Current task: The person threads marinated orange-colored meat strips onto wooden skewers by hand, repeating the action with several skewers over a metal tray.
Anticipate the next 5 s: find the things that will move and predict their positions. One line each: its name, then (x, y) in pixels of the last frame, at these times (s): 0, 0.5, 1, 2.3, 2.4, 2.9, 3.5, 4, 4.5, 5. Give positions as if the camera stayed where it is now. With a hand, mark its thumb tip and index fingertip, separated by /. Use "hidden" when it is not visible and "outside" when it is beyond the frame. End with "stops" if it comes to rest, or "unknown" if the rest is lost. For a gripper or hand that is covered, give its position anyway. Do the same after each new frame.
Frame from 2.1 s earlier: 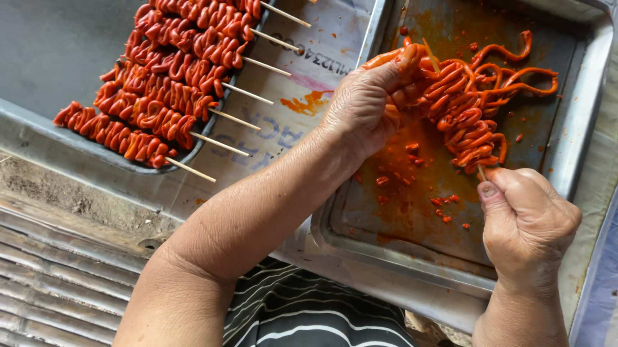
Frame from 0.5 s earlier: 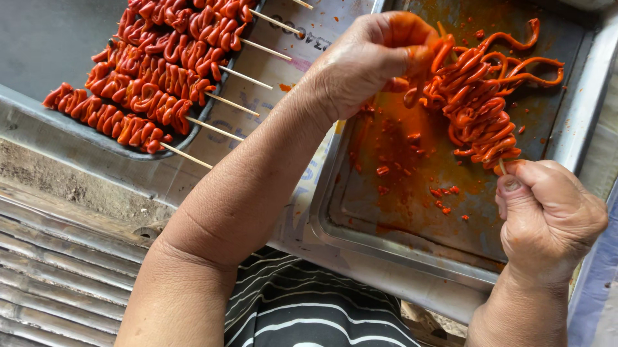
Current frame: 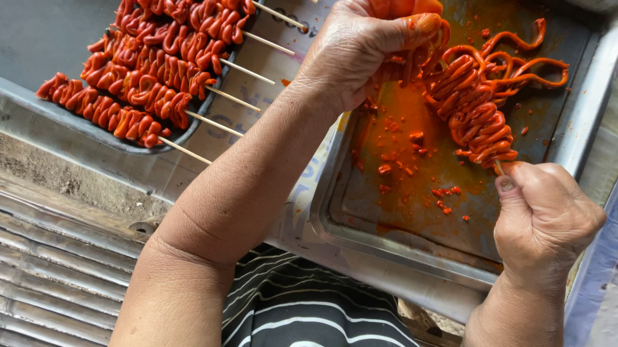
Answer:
wooden skewer with orange meat strips: (469, 109) (472, 104) (480, 104) (495, 104) (506, 110) (487, 103) (486, 99) (467, 102) (468, 105) (467, 109)
left hand: (431, 22)/(432, 13) (441, 24)/(439, 22) (439, 24)/(441, 75) (469, 46)/(479, 44) (474, 59)/(487, 51) (443, 69)/(467, 33) (445, 47)/(454, 29) (425, 26)/(428, 16) (429, 28)/(430, 15) (446, 42)/(460, 46)
right hand: (502, 174)/(506, 174) (507, 177)/(509, 174) (511, 176)/(513, 176) (514, 182)/(517, 175) (515, 182)/(521, 177) (505, 183)/(502, 182) (505, 178)/(505, 174) (493, 175)/(499, 177) stops

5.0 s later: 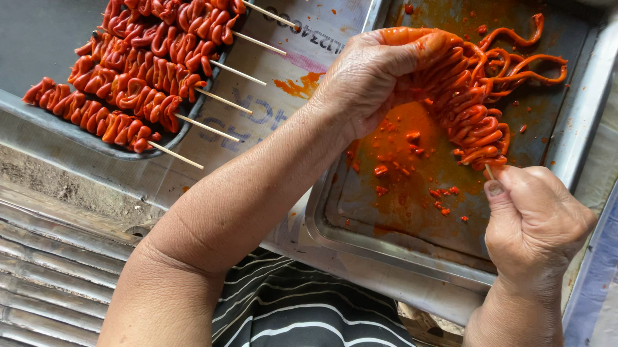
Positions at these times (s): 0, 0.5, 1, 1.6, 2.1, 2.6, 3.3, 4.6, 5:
wooden skewer with orange meat strips: (464, 106) (534, 97) (530, 94) (470, 102) (474, 106) (478, 108) (479, 110) (465, 102) (466, 108)
left hand: (441, 38)/(457, 42) (457, 105)/(469, 90) (446, 23)/(450, 8) (424, 35)/(436, 57) (433, 25)/(447, 41) (438, 28)/(446, 39) (437, 43)/(447, 47) (430, 27)/(433, 14) (436, 40)/(442, 34)
right hand: (492, 177)/(497, 177) (539, 190)/(543, 185) (534, 186)/(534, 182) (498, 178)/(506, 172) (498, 179)/(507, 174) (510, 181)/(515, 183) (518, 175)/(525, 182) (510, 178)/(514, 181) (505, 176)/(507, 178)

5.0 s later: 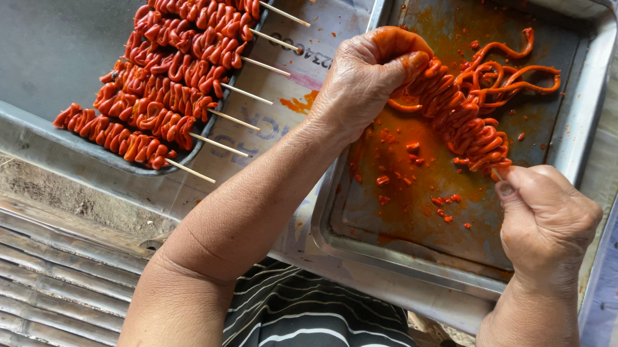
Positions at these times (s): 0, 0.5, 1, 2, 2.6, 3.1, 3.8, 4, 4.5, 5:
wooden skewer with orange meat strips: (457, 116) (464, 115) (459, 117) (463, 112) (471, 105) (467, 91) (457, 96) (458, 99) (454, 109) (446, 113)
left hand: (424, 55)/(429, 50) (429, 59)/(446, 54) (439, 91)/(450, 53) (415, 82)/(433, 81) (422, 81)/(432, 86) (483, 150)/(492, 122) (477, 146)/(477, 131) (464, 109)/(466, 94) (447, 94)/(447, 76) (438, 91)/(442, 74)
right hand: (500, 178)/(501, 180) (496, 182)/(495, 182) (485, 195)/(486, 188) (492, 190)/(492, 189) (496, 189)/(491, 189) (494, 171)/(500, 164) (482, 168)/(489, 159) (485, 169)/(494, 164) (482, 173)/(490, 168) (476, 180)/(485, 175)

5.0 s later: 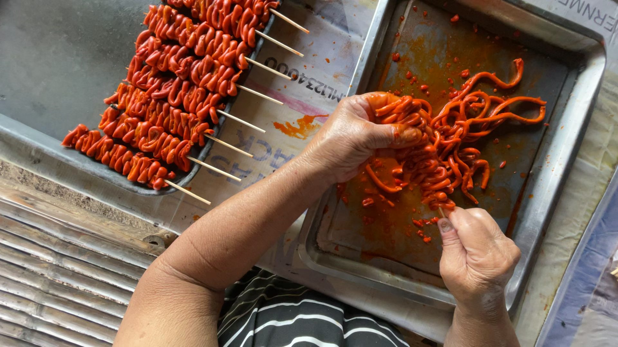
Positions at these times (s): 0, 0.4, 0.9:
wooden skewer with orange meat strips: (420, 149) (413, 152) (448, 147)
left hand: (412, 131)/(421, 108) (385, 99)/(402, 111) (422, 128)/(433, 119)
right hand: (441, 215)/(450, 214) (445, 212)/(447, 206) (478, 224)/(465, 217)

